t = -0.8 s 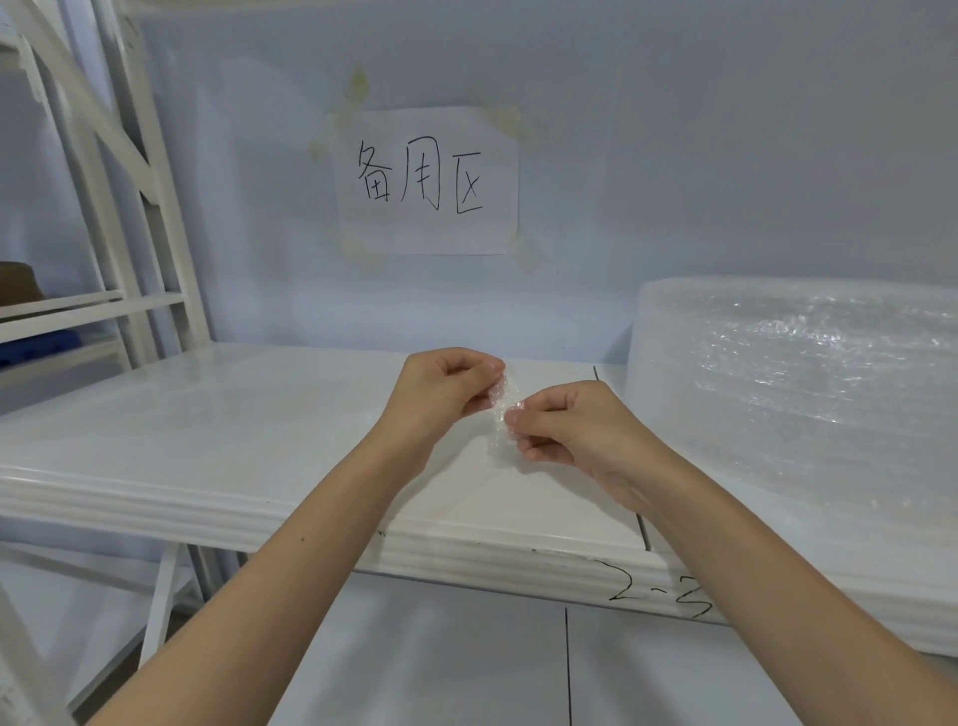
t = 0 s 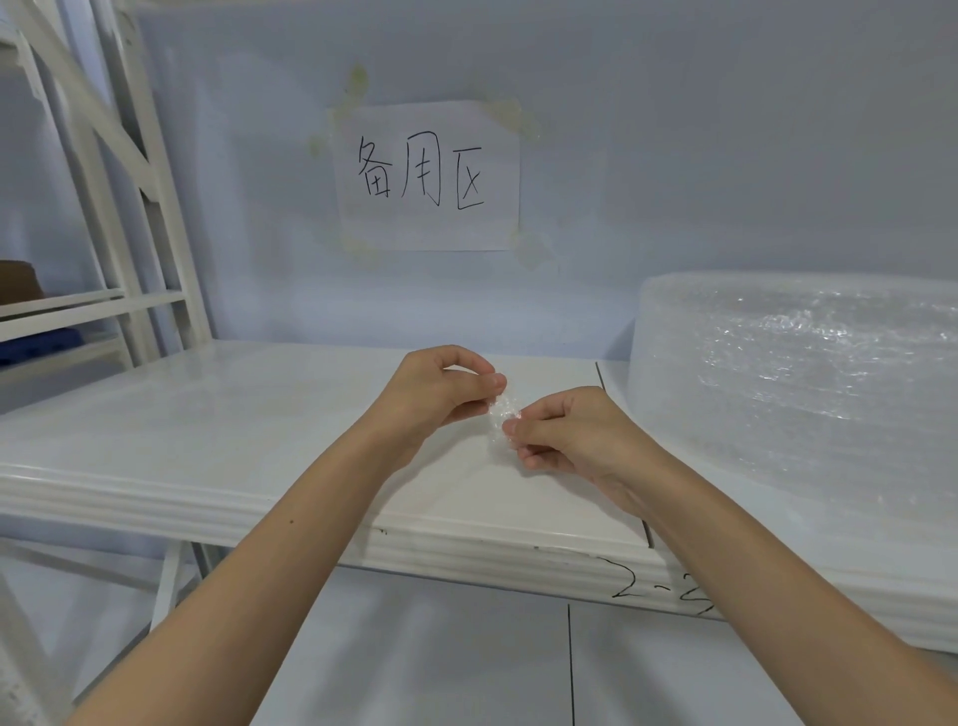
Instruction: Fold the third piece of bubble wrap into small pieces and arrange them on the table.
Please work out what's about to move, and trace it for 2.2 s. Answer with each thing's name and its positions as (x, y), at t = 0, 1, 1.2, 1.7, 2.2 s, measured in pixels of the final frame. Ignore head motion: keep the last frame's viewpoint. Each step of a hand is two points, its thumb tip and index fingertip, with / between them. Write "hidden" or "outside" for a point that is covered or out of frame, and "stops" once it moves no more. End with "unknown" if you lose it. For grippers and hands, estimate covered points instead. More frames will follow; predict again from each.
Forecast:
small folded piece of clear bubble wrap: (503, 410) (459, 438) stops
left hand: (501, 381)/(492, 379) (471, 418)/(466, 419) (472, 404)/(466, 406) (452, 384)/(447, 397) (447, 375)/(445, 396)
right hand: (502, 429)/(508, 440) (568, 405)/(558, 416) (581, 404)/(566, 416) (571, 429)/(563, 423) (555, 436)/(552, 438)

